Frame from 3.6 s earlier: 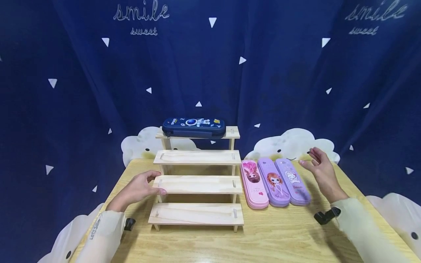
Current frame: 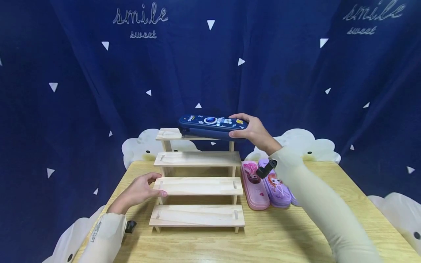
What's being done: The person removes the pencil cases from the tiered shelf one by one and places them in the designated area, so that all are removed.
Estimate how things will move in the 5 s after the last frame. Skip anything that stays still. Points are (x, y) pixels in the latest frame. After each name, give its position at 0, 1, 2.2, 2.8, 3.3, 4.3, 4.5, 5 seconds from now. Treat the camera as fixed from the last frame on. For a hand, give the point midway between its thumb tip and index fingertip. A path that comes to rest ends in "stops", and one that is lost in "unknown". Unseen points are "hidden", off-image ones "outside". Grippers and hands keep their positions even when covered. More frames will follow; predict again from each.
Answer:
dark blue astronaut pencil case: (213, 126) (270, 114) (316, 129) (330, 149) (324, 166) (310, 175) stops
right hand: (231, 126) (288, 117) (331, 136) (345, 157) (342, 173) (324, 186) stops

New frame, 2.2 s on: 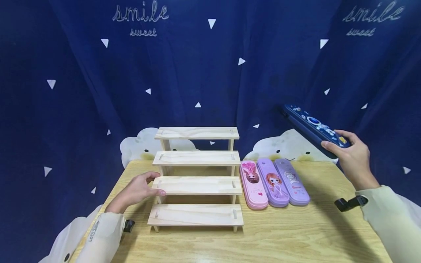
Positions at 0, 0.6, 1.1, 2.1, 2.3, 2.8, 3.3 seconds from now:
dark blue astronaut pencil case: (315, 129) (329, 149) (322, 166) (309, 175) stops
right hand: (330, 137) (343, 157) (340, 174) (322, 186) stops

